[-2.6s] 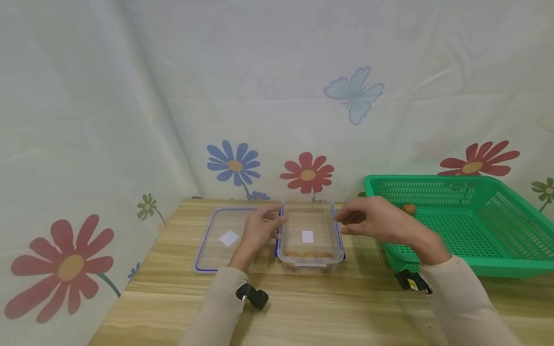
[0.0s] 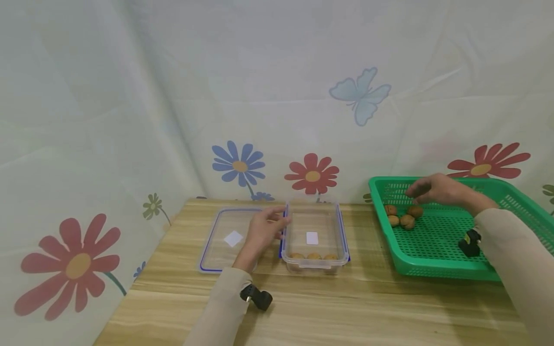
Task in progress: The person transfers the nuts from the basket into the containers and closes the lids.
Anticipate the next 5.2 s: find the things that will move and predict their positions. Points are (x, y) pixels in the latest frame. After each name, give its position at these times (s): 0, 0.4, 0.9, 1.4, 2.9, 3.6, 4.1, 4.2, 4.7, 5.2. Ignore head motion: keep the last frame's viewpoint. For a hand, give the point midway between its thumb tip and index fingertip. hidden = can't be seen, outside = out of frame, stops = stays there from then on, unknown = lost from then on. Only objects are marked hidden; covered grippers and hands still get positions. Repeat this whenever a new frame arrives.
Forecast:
brown walnut: (415, 210) (415, 210) (415, 211) (415, 212) (385, 185) (358, 195) (337, 204) (333, 204) (316, 213) (306, 225)
right hand: (401, 198) (404, 203) (404, 209) (406, 210) (377, 186) (354, 195) (333, 202) (329, 203) (312, 212) (302, 224)

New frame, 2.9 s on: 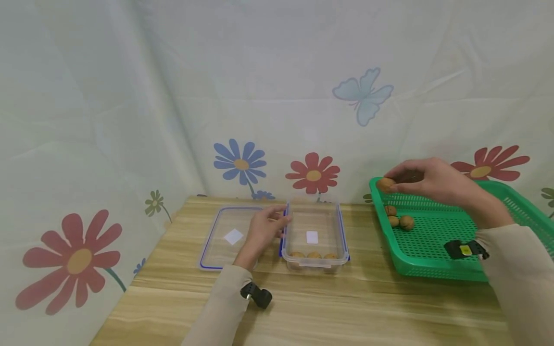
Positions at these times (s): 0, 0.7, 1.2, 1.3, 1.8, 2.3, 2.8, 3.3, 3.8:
brown walnut: (386, 185) (360, 194) (338, 203) (334, 203) (317, 211) (306, 224) (300, 236) (298, 241) (298, 244)
right hand: (378, 186) (355, 194) (335, 201) (330, 202) (313, 211) (303, 223) (294, 234) (292, 239) (292, 242)

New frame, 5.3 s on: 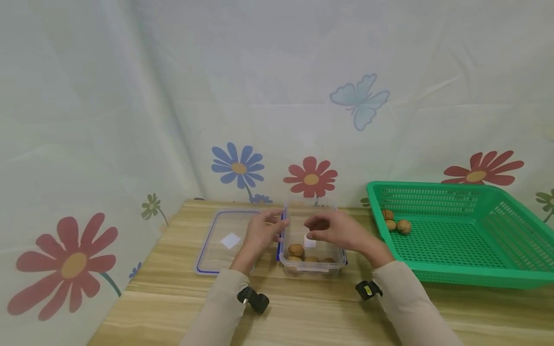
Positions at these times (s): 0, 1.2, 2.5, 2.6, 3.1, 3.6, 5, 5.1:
brown walnut: (403, 227) (403, 227) (403, 227) (403, 227) (403, 227) (403, 226) (401, 206) (400, 203)
right hand: (300, 231) (358, 182) (389, 194) (391, 198) (393, 210) (391, 219) (391, 203) (390, 200)

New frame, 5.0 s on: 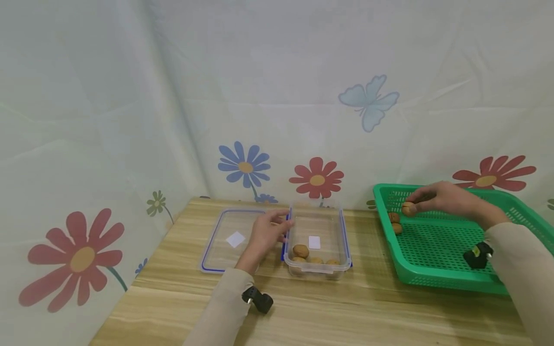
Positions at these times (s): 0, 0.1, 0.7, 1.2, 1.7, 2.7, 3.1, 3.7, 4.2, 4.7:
brown walnut: (409, 209) (408, 206) (395, 194) (374, 196) (349, 204) (323, 222) (318, 231) (316, 244) (315, 249) (314, 251)
right hand: (398, 205) (397, 203) (387, 191) (367, 193) (343, 201) (318, 219) (311, 228) (308, 241) (308, 244) (306, 247)

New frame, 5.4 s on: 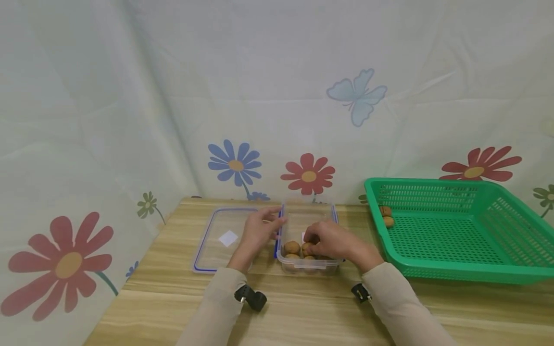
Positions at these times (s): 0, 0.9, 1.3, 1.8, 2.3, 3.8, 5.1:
right hand: (299, 245) (311, 228) (332, 210) (353, 189) (368, 185) (377, 214) (379, 220)

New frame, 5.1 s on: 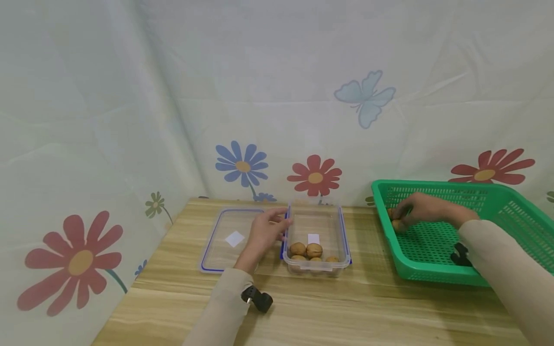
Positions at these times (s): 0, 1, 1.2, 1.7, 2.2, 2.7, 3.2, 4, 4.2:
light brown walnut: (398, 224) (396, 195) (391, 194) (369, 199) (347, 206) (331, 217) (325, 230) (327, 241) (328, 242)
right hand: (386, 222) (385, 194) (380, 193) (361, 200) (341, 205) (326, 215) (317, 229) (318, 240) (318, 241)

